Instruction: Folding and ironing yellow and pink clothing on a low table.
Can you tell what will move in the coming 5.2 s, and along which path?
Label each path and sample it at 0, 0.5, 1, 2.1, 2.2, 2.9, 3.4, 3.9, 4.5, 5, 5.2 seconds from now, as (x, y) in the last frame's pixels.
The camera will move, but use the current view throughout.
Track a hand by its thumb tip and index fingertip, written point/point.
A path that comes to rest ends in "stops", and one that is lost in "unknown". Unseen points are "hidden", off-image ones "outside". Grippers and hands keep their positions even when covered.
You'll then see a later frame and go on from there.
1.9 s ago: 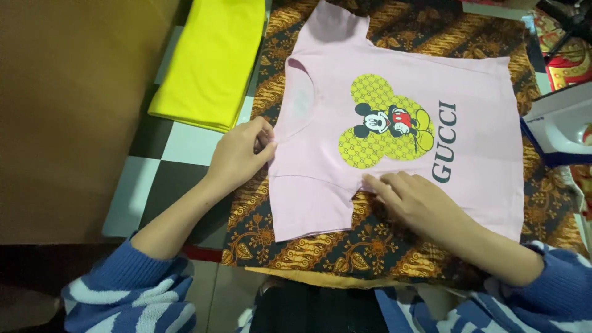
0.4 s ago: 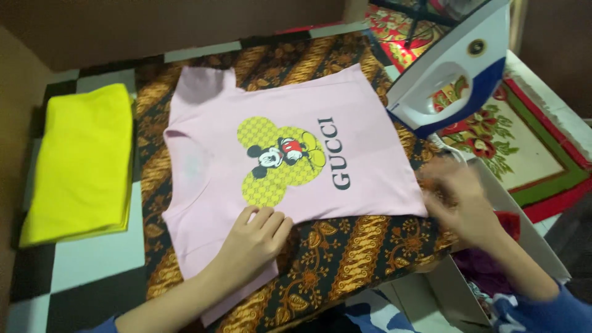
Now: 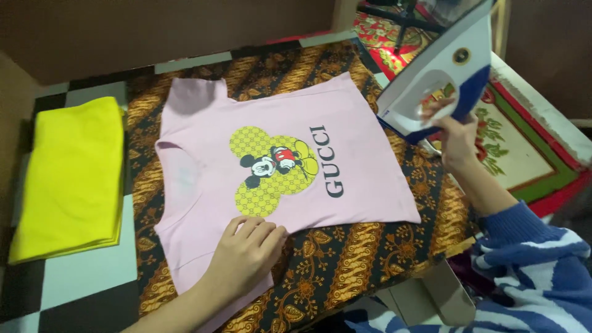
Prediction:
white and blue iron: (439, 81) (427, 64) (299, 172) (265, 195) (264, 191) (254, 201) (265, 191) (316, 180) (401, 171) (397, 185) (383, 177)
left hand: (274, 243)/(276, 231) (180, 207)/(173, 209) (172, 217)/(157, 217) (168, 225)/(159, 221) (168, 225)/(158, 221) (166, 225)/(157, 221) (169, 226)/(159, 222) (169, 225)/(162, 223) (173, 225)/(166, 215) (203, 199)/(186, 193) (203, 196)/(182, 193)
right hand: (436, 117)/(440, 102) (444, 101)/(448, 94) (287, 177)/(288, 146) (228, 208)/(227, 180) (223, 205)/(225, 177) (211, 218)/(209, 191) (217, 197)/(227, 173) (283, 178)/(291, 155) (377, 155)/(391, 136) (389, 182)/(386, 157) (367, 170)/(373, 147)

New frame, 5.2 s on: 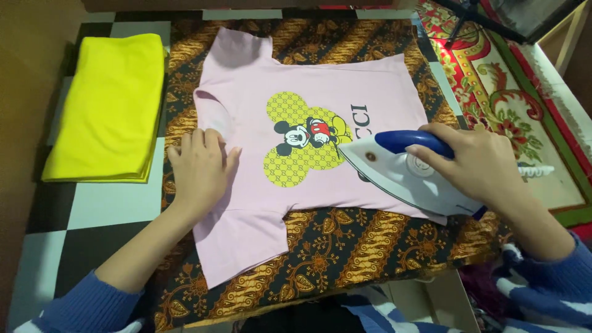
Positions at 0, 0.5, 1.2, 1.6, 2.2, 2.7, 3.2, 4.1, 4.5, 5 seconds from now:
white and blue iron: (414, 171) (362, 161) (319, 142) (349, 136) (416, 136) (450, 136) (431, 147) (312, 164) (320, 158) (306, 211)
left hand: (238, 152)/(219, 144) (234, 147)/(221, 150) (235, 151)/(224, 150) (234, 150)/(223, 150) (235, 150)/(222, 152) (234, 153)/(222, 156) (234, 148)/(221, 152) (233, 150)/(221, 152) (206, 178)/(183, 165) (217, 241)/(202, 253)
right hand: (411, 158)/(420, 137) (354, 154)/(354, 131) (300, 123)/(323, 109) (334, 111)/(365, 103) (408, 102)/(440, 98) (450, 101)/(483, 103) (427, 128)/(445, 111) (307, 157)/(311, 134) (311, 144)/(322, 123) (303, 202)/(310, 176)

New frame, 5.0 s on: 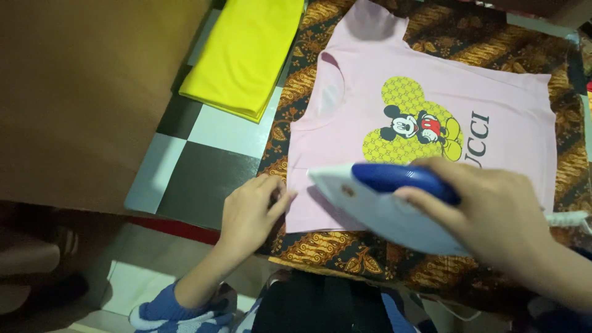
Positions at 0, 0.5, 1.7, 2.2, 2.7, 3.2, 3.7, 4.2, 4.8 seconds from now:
white and blue iron: (400, 203) (371, 201) (373, 195) (382, 208) (481, 233) (558, 241) (468, 137) (501, 122) (490, 122)
left hand: (296, 194)/(276, 199) (290, 205)/(276, 193) (289, 215)/(267, 217) (288, 214)/(266, 215) (285, 217)/(263, 217) (310, 153)/(295, 144) (393, 46)/(396, 39) (431, 59)/(418, 50) (431, 49)/(419, 43)
right hand: (405, 195)/(415, 171) (372, 199)/(382, 170) (365, 189)/(371, 161) (385, 226)/(380, 195) (484, 214)/(508, 196) (571, 221)/outside (469, 118)/(483, 107) (505, 93)/(535, 95) (496, 106)/(513, 94)

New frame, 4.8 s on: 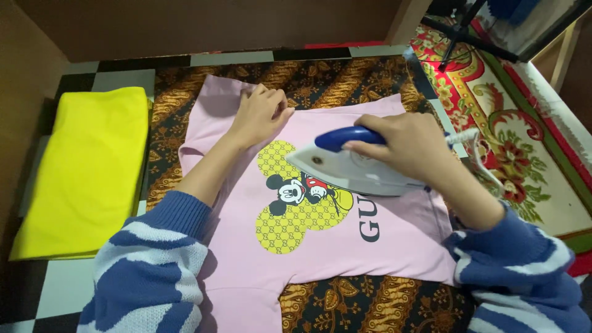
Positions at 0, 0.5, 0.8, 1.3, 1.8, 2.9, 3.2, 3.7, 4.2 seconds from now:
white and blue iron: (356, 162) (374, 146) (403, 147) (425, 135) (443, 125) (381, 152) (412, 131) (397, 153) (397, 234)
right hand: (350, 150)/(361, 131) (362, 118)/(390, 112) (396, 111)/(426, 111) (426, 94)/(457, 98) (445, 86)/(474, 89) (371, 123)/(399, 116) (405, 100)/(432, 93) (386, 135)/(400, 113) (396, 242)/(388, 208)

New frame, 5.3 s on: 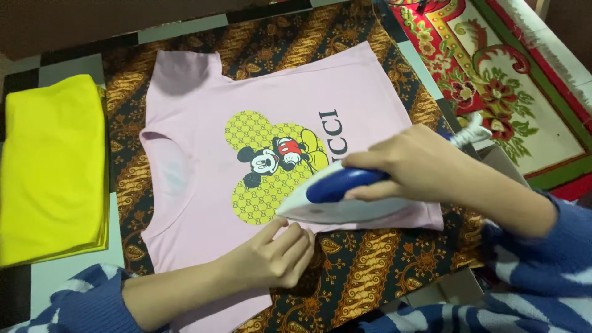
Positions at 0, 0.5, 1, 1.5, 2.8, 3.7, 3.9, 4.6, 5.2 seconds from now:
white and blue iron: (350, 195) (388, 153) (396, 130) (300, 122) (242, 114) (222, 116) (220, 117) (281, 110) (302, 109)
left hand: (295, 247)/(303, 230) (300, 246)/(304, 235) (289, 192)/(277, 195) (158, 109)/(134, 102) (164, 140)/(165, 107) (158, 141)/(162, 102) (160, 142)/(163, 103) (160, 144)/(161, 102) (177, 125)/(159, 107)
right hand: (349, 200)/(343, 164) (380, 133)/(407, 119) (385, 102)/(405, 88) (280, 104)/(299, 80) (231, 93)/(225, 61) (208, 96)/(201, 63) (205, 103)/(193, 74) (270, 85)/(272, 50) (296, 91)/(292, 58)

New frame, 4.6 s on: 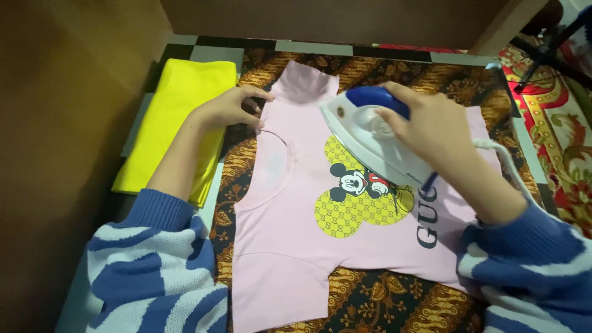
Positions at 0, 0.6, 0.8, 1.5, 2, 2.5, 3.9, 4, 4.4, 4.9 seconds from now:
white and blue iron: (377, 135) (394, 140) (375, 134) (357, 149) (355, 149) (352, 132) (328, 87) (331, 88) (333, 87) (336, 95)
left hand: (261, 131)/(273, 99) (277, 121)/(268, 103) (274, 117)/(266, 101) (267, 111)/(264, 97) (272, 108)/(270, 94) (284, 92)/(276, 74) (271, 102)/(257, 98) stops
right hand: (377, 112)/(388, 85) (396, 123)/(400, 96) (379, 112)/(386, 85) (356, 144)/(349, 115) (354, 135)/(350, 107) (348, 108)/(359, 83) (321, 63)/(332, 40) (319, 69)/(326, 48) (322, 69)/(330, 49) (333, 63)/(351, 52)

